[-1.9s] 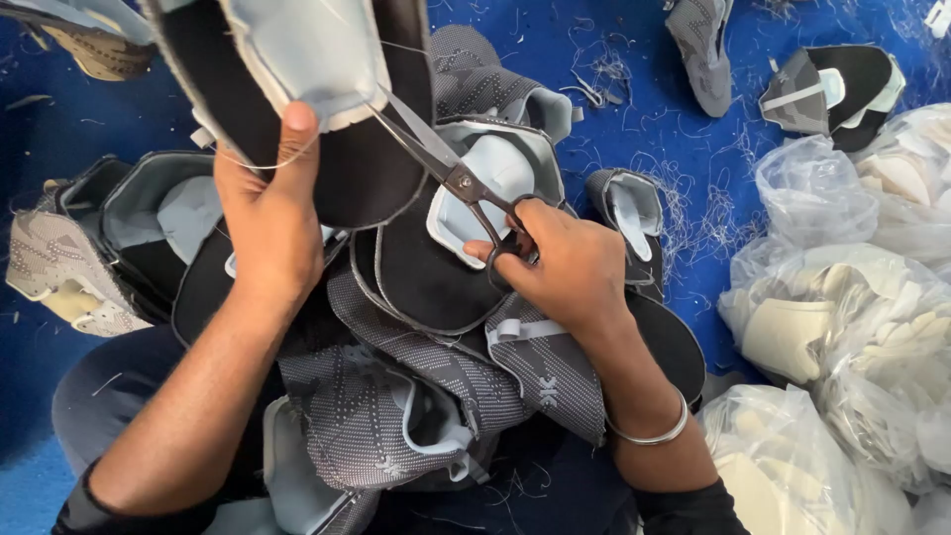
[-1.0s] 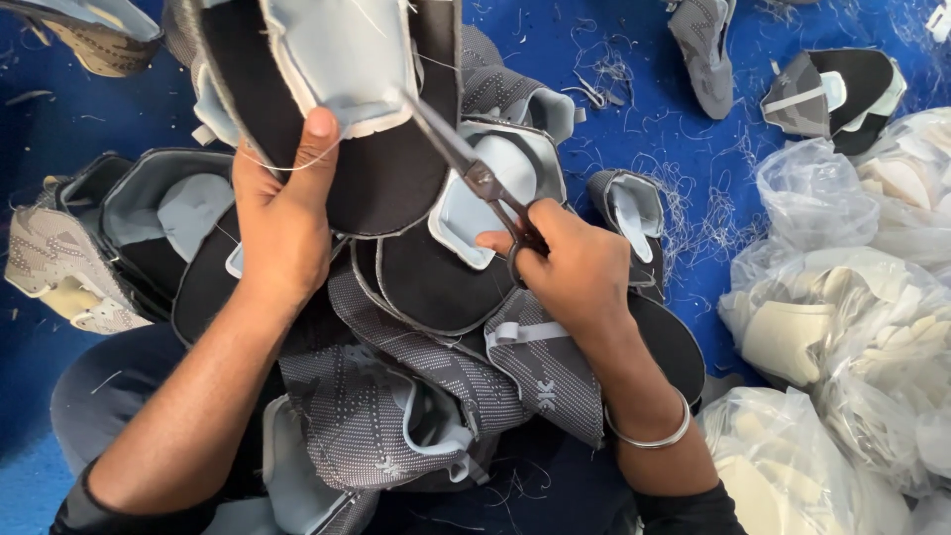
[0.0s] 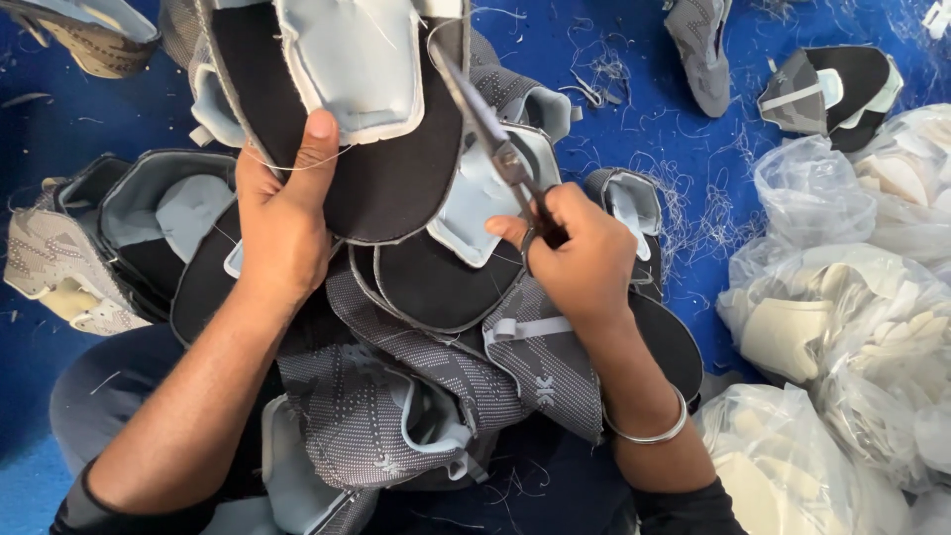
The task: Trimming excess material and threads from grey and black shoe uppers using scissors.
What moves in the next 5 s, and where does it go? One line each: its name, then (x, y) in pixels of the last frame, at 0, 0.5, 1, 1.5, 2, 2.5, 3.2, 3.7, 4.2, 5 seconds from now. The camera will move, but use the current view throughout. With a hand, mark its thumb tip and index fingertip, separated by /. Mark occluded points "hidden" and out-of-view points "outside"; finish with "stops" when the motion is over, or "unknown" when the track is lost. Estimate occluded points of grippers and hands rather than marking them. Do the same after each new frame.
metal scissors with dark handles: (507, 159) (507, 153) (506, 150) (512, 152) (512, 149) (506, 159) (515, 147) (528, 152) (516, 157) (508, 164)
grey and black shoe upper: (345, 104) (403, 120) (407, 124) (410, 128) (425, 135) (374, 112) (358, 108) (348, 102) (383, 110) (381, 108)
left hand: (319, 121)/(341, 91) (357, 151)/(366, 145) (363, 154)/(378, 155) (366, 154)/(378, 155) (382, 170)/(393, 163) (339, 135)/(357, 114) (328, 136)/(344, 100) (315, 125)/(339, 85) (346, 147)/(369, 119) (344, 143)/(370, 114)
right hand: (489, 225)/(547, 226) (493, 210)/(556, 213) (497, 205)/(556, 212) (492, 210)/(555, 211) (500, 200)/(561, 216) (494, 213)/(549, 221) (491, 212)/(551, 213) (512, 223)/(537, 234) (570, 228)/(521, 251) (527, 256)/(517, 253)

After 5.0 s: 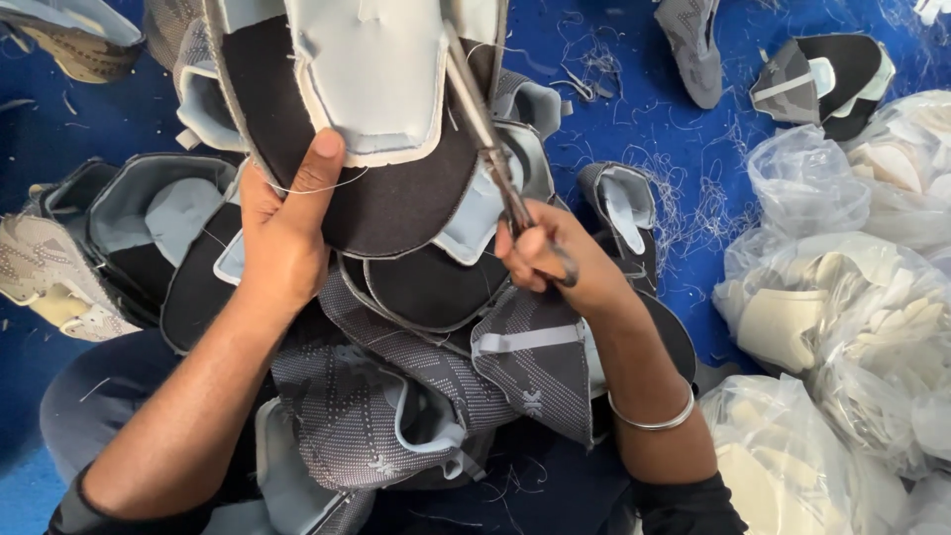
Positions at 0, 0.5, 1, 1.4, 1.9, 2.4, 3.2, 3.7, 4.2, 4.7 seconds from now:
metal scissors with dark handles: (495, 160) (531, 148) (682, 137) (663, 141) (663, 144) (623, 147) (622, 118) (833, 176) (608, 160) (757, 126)
grey and black shoe upper: (364, 107) (366, 102) (532, 146) (497, 160) (479, 151) (442, 133) (481, 154) (829, 29) hidden hidden
grey and black shoe upper: (620, 214) (620, 214) (620, 214) (620, 214) (620, 214) (620, 214) (620, 214) (620, 214) (619, 205) (678, 84)
left hand: (327, 143)/(354, 113) (392, 187)/(350, 113) (463, 253)/(458, 184) (432, 230)/(445, 199) (420, 226)/(415, 154) (463, 298)/(522, 265) (346, 163)/(342, 126) (376, 185)/(372, 157) (392, 189)/(394, 165) (439, 222)/(447, 204)
right hand: (516, 252)/(507, 249) (541, 265)/(494, 225) (593, 202)/(563, 134) (583, 192)/(553, 131) (553, 180)/(556, 134) (528, 215)/(526, 181) (553, 189)/(519, 147) (824, 150)/(790, 105) (578, 201)/(630, 183) (651, 141)/(693, 152)

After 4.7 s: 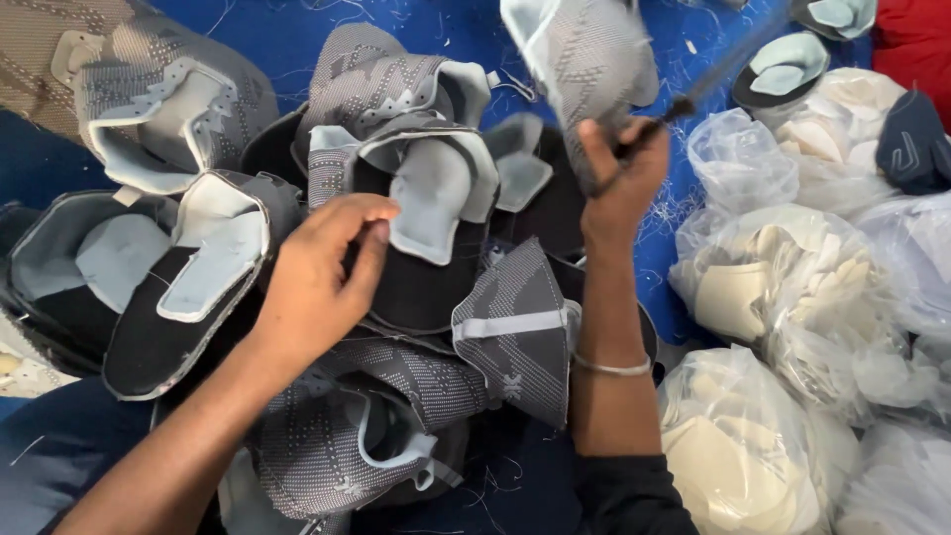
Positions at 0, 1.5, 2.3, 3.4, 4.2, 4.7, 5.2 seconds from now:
metal scissors with dark handles: (681, 107) (431, 243) (439, 197) (573, 187) (409, 251) (411, 259) (417, 258)
grey and black shoe upper: (587, 74) (205, 124) (172, 99) (388, 164) (264, 93) (274, 99) (295, 115)
left hand: (383, 229)/(389, 210) (165, 155)/(203, 96) (174, 157)/(187, 85) (354, 219)/(363, 191) (250, 158)/(253, 121) (263, 174)/(270, 143) (304, 195)/(285, 148)
right hand: (586, 129)/(627, 136) (548, 276)/(442, 361) (506, 244)/(465, 302) (451, 232)/(466, 190) (474, 286)/(459, 340) (484, 292)/(472, 343) (494, 287)/(481, 334)

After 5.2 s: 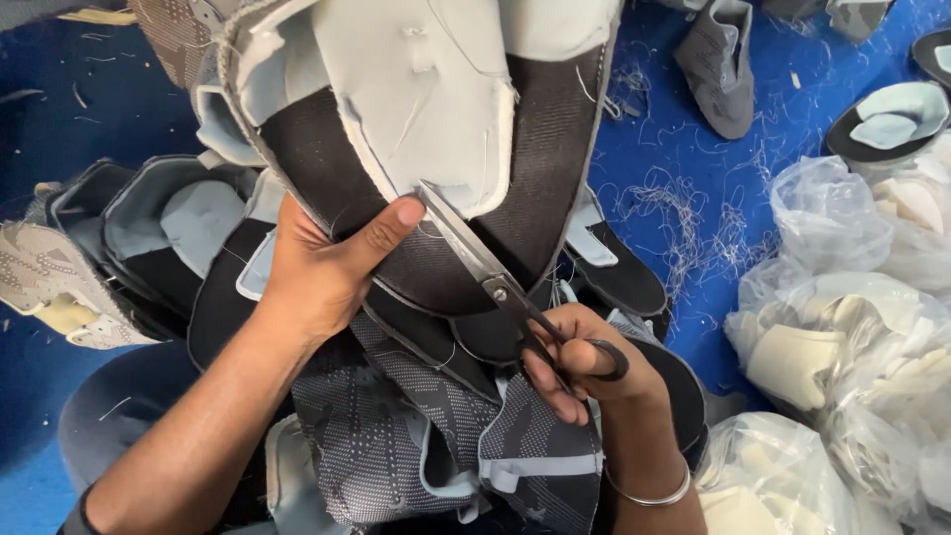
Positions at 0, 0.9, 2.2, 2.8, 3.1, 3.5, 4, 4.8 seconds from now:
metal scissors with dark handles: (502, 291) (522, 266) (534, 272) (738, 258) (745, 253) (673, 245) (695, 218) (523, 278)
grey and black shoe upper: (428, 134) (440, 152) (449, 164) (555, 225) (538, 224) (559, 184) (540, 209) (389, 108)
left hand: (412, 213)/(401, 159) (398, 222)/(383, 145) (398, 181)/(403, 154) (424, 270)/(482, 212) (465, 268)/(468, 187) (501, 332)/(508, 221) (448, 252)/(467, 222) (345, 160)/(349, 116)
right hand: (586, 346)/(551, 382) (574, 358)/(526, 353) (590, 372)/(541, 358) (596, 284)/(616, 260) (624, 267)/(638, 255) (581, 341)/(547, 238) (566, 314)/(566, 225) (623, 343)/(552, 372)

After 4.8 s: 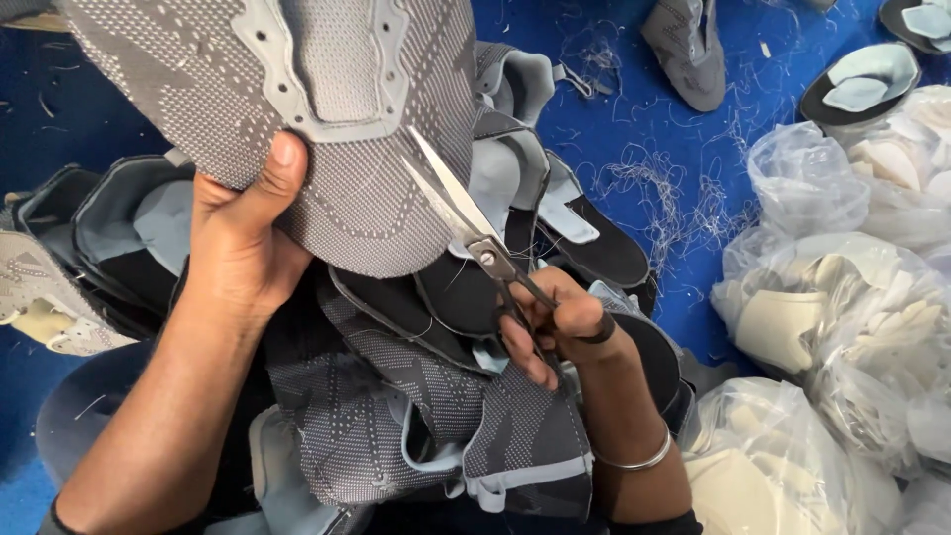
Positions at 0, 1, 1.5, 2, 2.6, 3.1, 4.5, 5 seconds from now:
metal scissors with dark handles: (489, 257) (497, 253) (478, 249) (549, 193) (573, 166) (511, 200) (547, 176) (618, 183)
grey and black shoe upper: (330, 97) (351, 102) (349, 105) (362, 110) (409, 187) (391, 166) (392, 188) (403, 196)
left hand: (291, 151)/(292, 108) (308, 158)/(312, 114) (317, 164)/(312, 116) (340, 196)/(328, 157) (343, 183)/(346, 147) (363, 197)/(351, 145) (320, 190)/(319, 129) (323, 194)/(360, 161)
right hand: (587, 311)/(528, 349) (608, 277)/(555, 336) (563, 313)/(522, 342) (589, 286)/(533, 294) (526, 238)/(526, 246) (483, 260)/(529, 265) (530, 227)/(526, 245) (505, 243)/(534, 213)

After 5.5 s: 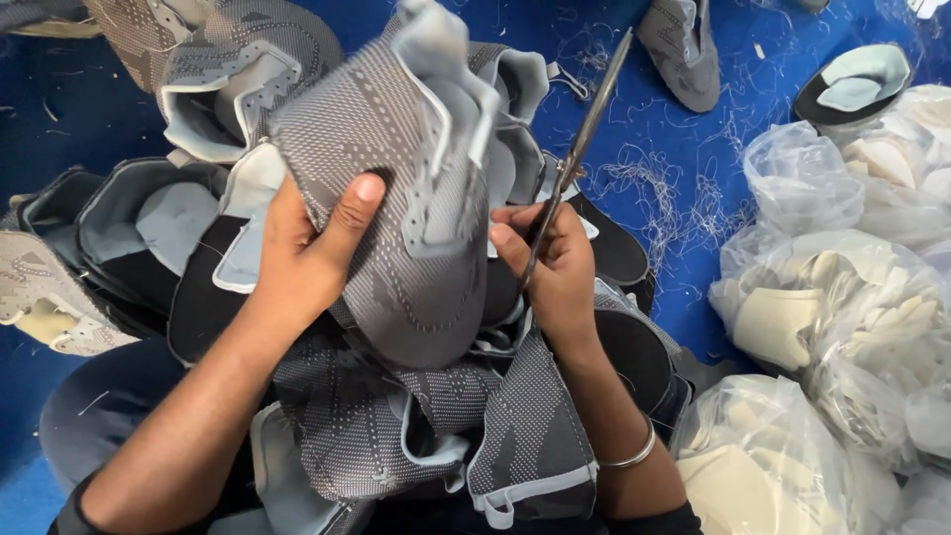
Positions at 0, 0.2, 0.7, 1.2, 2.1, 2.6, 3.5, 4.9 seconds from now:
metal scissors with dark handles: (566, 175) (531, 193) (448, 233) (539, 198) (596, 191) (603, 184) (605, 196) (517, 199)
grey and black shoe upper: (401, 190) (356, 140) (379, 141) (377, 150) (455, 212) (477, 193) (459, 182) (331, 110)
left hand: (369, 189)/(373, 157) (345, 162)/(333, 132) (363, 193)/(345, 135) (370, 177)/(363, 138) (419, 208)/(397, 154) (407, 252)/(409, 229) (392, 197)/(408, 184) (359, 183)/(343, 126)
right hand: (502, 233)/(516, 221) (484, 272)/(505, 251) (437, 293)/(500, 246) (492, 268)/(525, 251) (505, 257)/(484, 199) (545, 237)/(529, 215) (488, 258)/(489, 196) (571, 256)/(517, 291)

